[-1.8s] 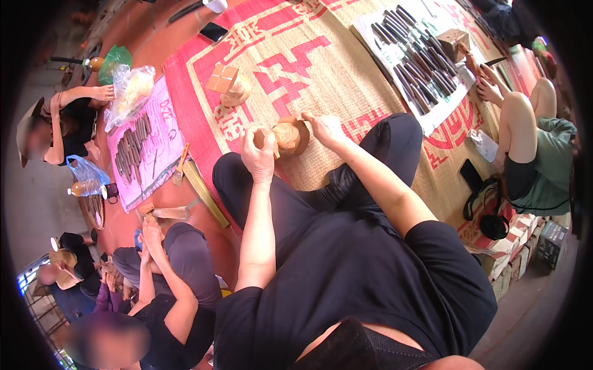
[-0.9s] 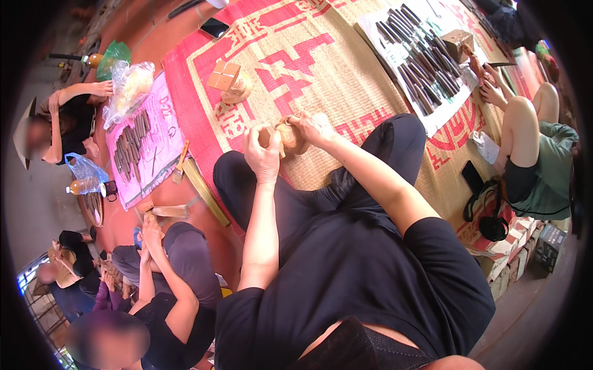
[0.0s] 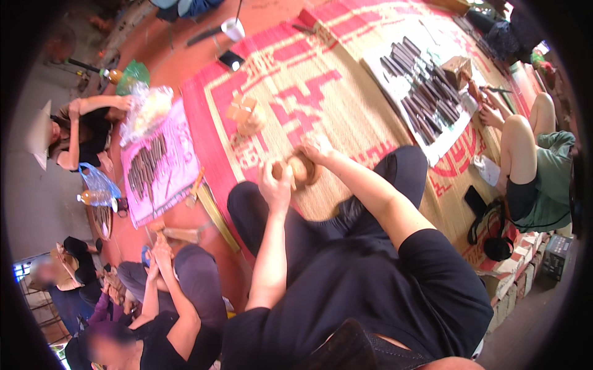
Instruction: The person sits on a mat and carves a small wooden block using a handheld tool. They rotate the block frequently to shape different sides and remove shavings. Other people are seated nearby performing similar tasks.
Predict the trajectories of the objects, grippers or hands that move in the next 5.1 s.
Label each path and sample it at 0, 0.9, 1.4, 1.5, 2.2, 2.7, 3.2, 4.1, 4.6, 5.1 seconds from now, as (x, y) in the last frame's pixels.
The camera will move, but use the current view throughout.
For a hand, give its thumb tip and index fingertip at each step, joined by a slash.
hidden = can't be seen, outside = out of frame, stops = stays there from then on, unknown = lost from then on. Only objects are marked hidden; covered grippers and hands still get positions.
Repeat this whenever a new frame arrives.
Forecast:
round wooden carving with block base: (296, 170) (310, 171) (307, 170) (306, 174) stops
small dark handheld smoothing tool: (298, 148) (318, 149) (311, 149) (305, 158) stops
left hand: (288, 166)/(278, 163) (312, 179)/(302, 170) (312, 178)/(301, 170) (310, 177)/(300, 169) (297, 173)/(288, 167) (294, 174)/(285, 168) (294, 174)/(284, 167) (295, 173)/(286, 167) stops
right hand: (300, 150)/(302, 150) (321, 150)/(317, 149) (314, 153)/(309, 150) (314, 164)/(308, 159) (314, 165)/(312, 160) (313, 166)/(305, 158) (309, 164)/(301, 154) (312, 164)/(305, 157) (314, 162)/(305, 155) (306, 158)/(307, 154)

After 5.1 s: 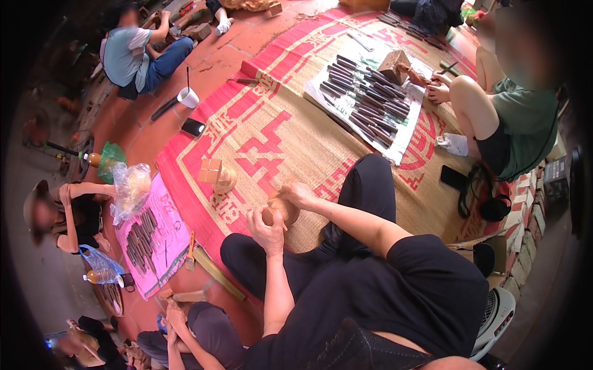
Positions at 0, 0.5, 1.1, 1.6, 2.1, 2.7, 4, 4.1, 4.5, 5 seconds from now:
small dark handheld smoothing tool: (280, 192) (277, 195) (277, 197) (275, 194) (280, 187) (280, 180) (286, 192) (286, 192) (287, 190) (291, 177)
left hand: (277, 212)/(265, 208) (283, 213)/(272, 209) (290, 214)/(279, 208) (285, 214)/(274, 209) (289, 213)/(278, 207) (288, 216)/(277, 211) (291, 211)/(279, 207) stops
right hand: (282, 197)/(282, 193) (281, 195)/(282, 188) (280, 197)/(281, 193) (278, 193)/(280, 191) (278, 187)/(281, 184) (279, 181)/(280, 178) (284, 194)/(287, 192) (284, 193)/(288, 191) (284, 194)/(290, 190) (286, 182)/(290, 182)

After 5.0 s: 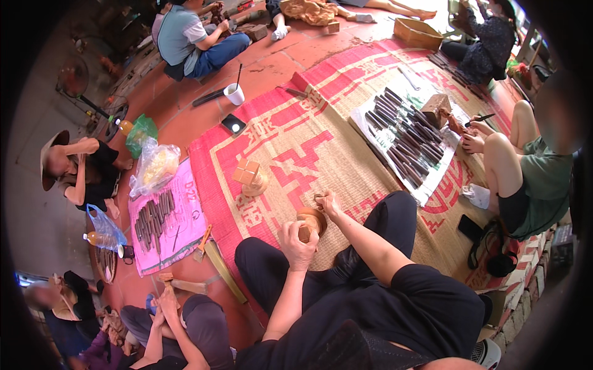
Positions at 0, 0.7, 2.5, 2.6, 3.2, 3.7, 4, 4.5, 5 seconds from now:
small dark handheld smoothing tool: (318, 197) (313, 204) (315, 200) (307, 207) (313, 200) (316, 199) (312, 204) (306, 208) (310, 211)
left hand: (314, 231)/(303, 225) (311, 230)/(300, 224) (302, 228)/(292, 223) (302, 227)/(292, 222) (307, 227)/(296, 221) (305, 228)/(295, 222) (304, 227)/(293, 222) (296, 223)/(284, 220) (297, 225)/(285, 223)
right hand: (313, 201)/(315, 202) (311, 203)/(314, 203) (311, 204)/(315, 204) (306, 209)/(311, 208) (309, 202)/(314, 202) (311, 201)/(315, 202) (310, 206)/(315, 205) (304, 210)/(310, 210) (308, 213)/(313, 213)

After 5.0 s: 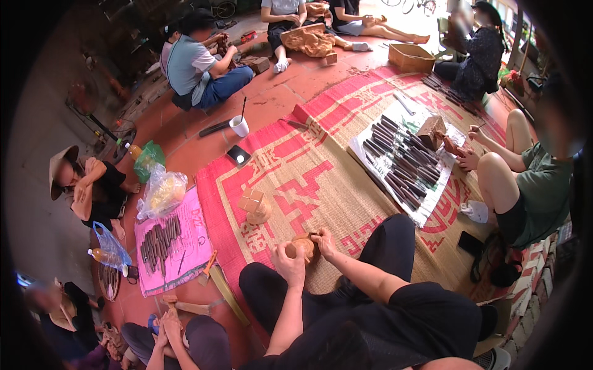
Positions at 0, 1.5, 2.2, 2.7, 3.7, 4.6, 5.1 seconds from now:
round wooden carving with block base: (301, 248) (311, 241) (320, 241) stops
small dark handheld smoothing tool: (313, 235) (316, 228) (325, 221) (321, 230) (327, 226) (320, 226) (318, 227)
left hand: (300, 247)/(289, 245) (317, 256)/(301, 228) (327, 247)/(315, 243) (327, 248)/(315, 245) (324, 242)/(313, 240) (326, 240)/(315, 238) (329, 244)/(317, 241)
right hand: (311, 237)/(316, 236) (312, 231)/(318, 228) (321, 222)/(325, 221) (317, 232)/(320, 229) (326, 227)/(329, 226) (318, 227)/(322, 227) (317, 228)/(322, 228)

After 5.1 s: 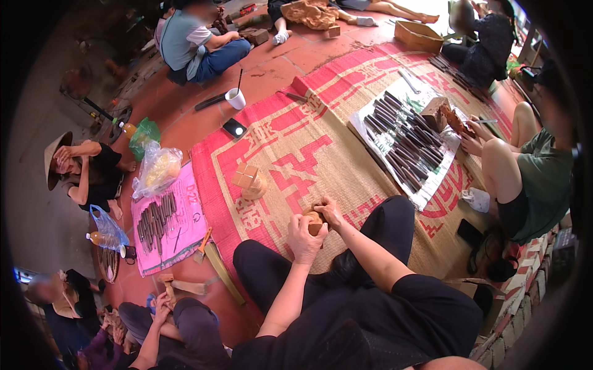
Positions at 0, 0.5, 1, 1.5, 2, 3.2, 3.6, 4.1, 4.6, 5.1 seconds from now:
round wooden carving with block base: (314, 221) (317, 222) (317, 218) (317, 224) (316, 219) (327, 220) stops
small dark handheld smoothing tool: (316, 205) (312, 205) (315, 198) (311, 204) (313, 205) hidden hidden hidden hidden (347, 188)
left hand: (326, 225)/(313, 222) (330, 224)/(317, 221) (331, 223)/(317, 219) (328, 227)/(315, 225) (333, 220)/(321, 217) (340, 221)/(326, 216) (336, 224)/(322, 220) (337, 221)/(323, 214) (338, 219)/(327, 216) (319, 216)/(308, 213)
right hand: (314, 207)/(319, 207) (311, 205)/(316, 203) (311, 200)/(317, 198) (309, 206)/(314, 203) (316, 204)/(320, 203) (317, 191)/(320, 192) (310, 196)/(316, 196) (323, 193)/(325, 193) (328, 198)/(324, 196) (344, 190)/(348, 193)

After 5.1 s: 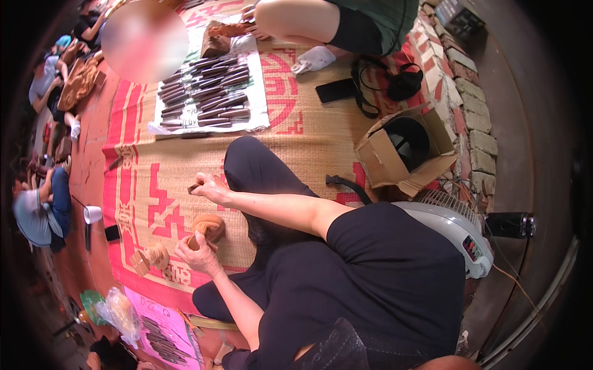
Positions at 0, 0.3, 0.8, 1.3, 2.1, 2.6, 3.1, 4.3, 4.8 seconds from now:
round wooden carving with block base: (206, 230) (203, 232) (202, 234) (196, 246) stops
small dark handheld smoothing tool: (193, 188) (188, 190) (197, 205) hidden hidden hidden hidden (197, 225) (198, 229)
left hand: (197, 232)/(190, 239) (192, 235)/(186, 243) (200, 240)/(193, 248) (207, 234)/(197, 245) (209, 222)/(205, 228) (207, 220)/(204, 227) (200, 219)/(197, 226) (217, 232)/(215, 238) (217, 232)/(214, 238)
right hand: (192, 192)/(199, 189) (188, 196)/(193, 192) (194, 214)/(196, 210) (205, 205)/(206, 203) (198, 209)/(201, 206) (196, 209)/(199, 204) (195, 206)/(198, 203) (199, 226)/(199, 222) (198, 231)/(197, 226)

